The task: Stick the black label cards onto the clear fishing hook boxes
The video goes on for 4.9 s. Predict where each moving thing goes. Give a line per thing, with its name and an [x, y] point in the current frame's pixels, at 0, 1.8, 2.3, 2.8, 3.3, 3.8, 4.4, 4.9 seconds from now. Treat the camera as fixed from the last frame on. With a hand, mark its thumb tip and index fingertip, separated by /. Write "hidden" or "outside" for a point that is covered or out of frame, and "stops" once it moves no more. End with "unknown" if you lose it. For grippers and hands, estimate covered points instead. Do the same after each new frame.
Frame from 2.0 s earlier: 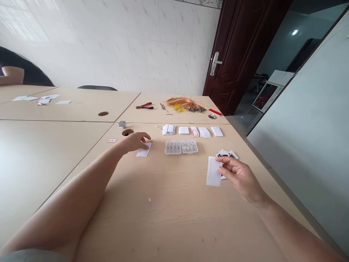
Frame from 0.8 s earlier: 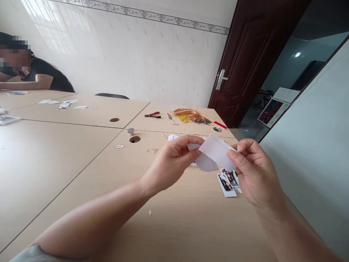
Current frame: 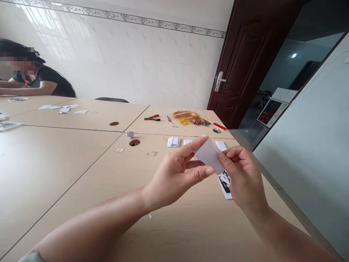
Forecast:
white backing paper: [210, 155] hidden [221, 146] stops
black label card: hidden hidden [232, 176] [231, 173] [232, 173] [233, 170] [223, 178] [216, 186]
clear fishing hook box: [178, 160] [178, 160] [178, 160] [178, 160] [178, 160] [179, 160] [187, 193] [180, 190]
right hand: [219, 151]/[226, 160] [207, 145]/[209, 142] [226, 165]/[227, 160] [227, 172]/[227, 166] [229, 169]/[228, 164] [230, 167]/[230, 167] [221, 171]/[221, 160] [223, 181]/[232, 156]

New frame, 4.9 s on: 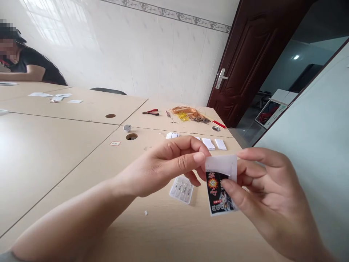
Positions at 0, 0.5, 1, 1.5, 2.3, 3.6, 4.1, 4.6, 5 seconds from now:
black label card: [222, 187] [212, 188] [214, 148] [218, 168] [218, 173] [214, 194] [212, 195] [217, 197] [218, 197]
left hand: [208, 154]/[210, 166] [209, 155]/[208, 149] [210, 163]/[207, 144] [205, 167]/[213, 144] [208, 155]/[212, 154] [217, 173]/[213, 165] [217, 172]/[216, 162] [217, 173]/[217, 163] [217, 170]/[217, 163]
right hand: [227, 180]/[240, 155] [214, 184]/[216, 168] [229, 172]/[231, 146] [228, 169]/[229, 160] [224, 175]/[227, 159] [217, 181]/[216, 172] [222, 180]/[214, 181] [226, 183]/[217, 184] [230, 186]/[221, 187]

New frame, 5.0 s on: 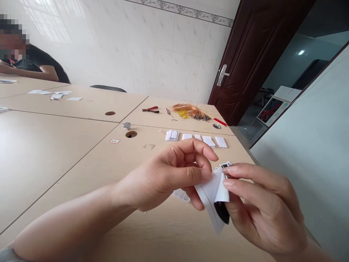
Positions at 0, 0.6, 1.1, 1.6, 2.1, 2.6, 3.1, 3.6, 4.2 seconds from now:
black label card: [217, 197] [219, 195] [219, 193] [219, 191] [220, 191] [221, 185] [223, 176] [220, 179] [219, 181]
left hand: [216, 170]/[216, 162] [211, 171]/[219, 166] [209, 168]/[215, 164] [208, 166]/[213, 162] [208, 165]/[211, 161] [208, 158]/[208, 156] [213, 151]/[222, 168] [229, 191]/[227, 172] [213, 166]/[218, 169]
right hand: [230, 185]/[221, 187] [229, 185]/[223, 187] [233, 189]/[226, 189] [237, 192]/[227, 199] [238, 191]/[231, 205] [221, 186]/[238, 157] [218, 181]/[229, 162] [216, 176]/[219, 165] [213, 173]/[214, 166]

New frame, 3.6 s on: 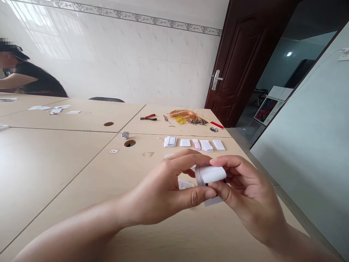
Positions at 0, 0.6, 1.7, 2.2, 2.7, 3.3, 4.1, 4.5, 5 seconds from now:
black label card: [212, 181] [210, 183] [210, 184] [210, 185] [211, 183] [238, 181] [235, 193] [294, 222] hidden
clear fishing hook box: [184, 187] [184, 187] [184, 187] [184, 187] [184, 187] [183, 193] [194, 205] [211, 163] [205, 190]
left hand: [220, 191]/[219, 174] [205, 169]/[209, 172] [204, 161]/[205, 174] [203, 161]/[205, 173] [201, 161]/[205, 162] [179, 212]/[183, 182] [196, 223]/[195, 187] [202, 182]/[215, 137] [213, 225]/[218, 160]
right hand: [208, 179]/[210, 168] [206, 176]/[206, 169] [208, 182]/[220, 178] [210, 182]/[215, 179] [208, 181]/[204, 162] [237, 171]/[243, 148] [230, 189]/[231, 164] [282, 200]/[288, 173] unknown

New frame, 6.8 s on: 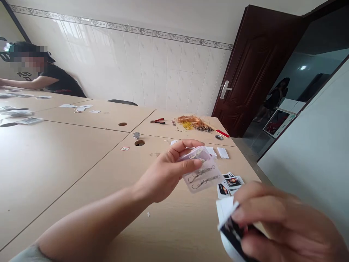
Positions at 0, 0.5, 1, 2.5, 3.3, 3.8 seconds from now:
clear fishing hook box: [201, 170] [203, 176] [206, 185] [203, 179] stops
left hand: [204, 159]/[201, 146] [208, 172]/[221, 162] [206, 167]/[223, 158] [215, 183]/[231, 165] [215, 182]/[235, 166] [216, 183]/[234, 166]

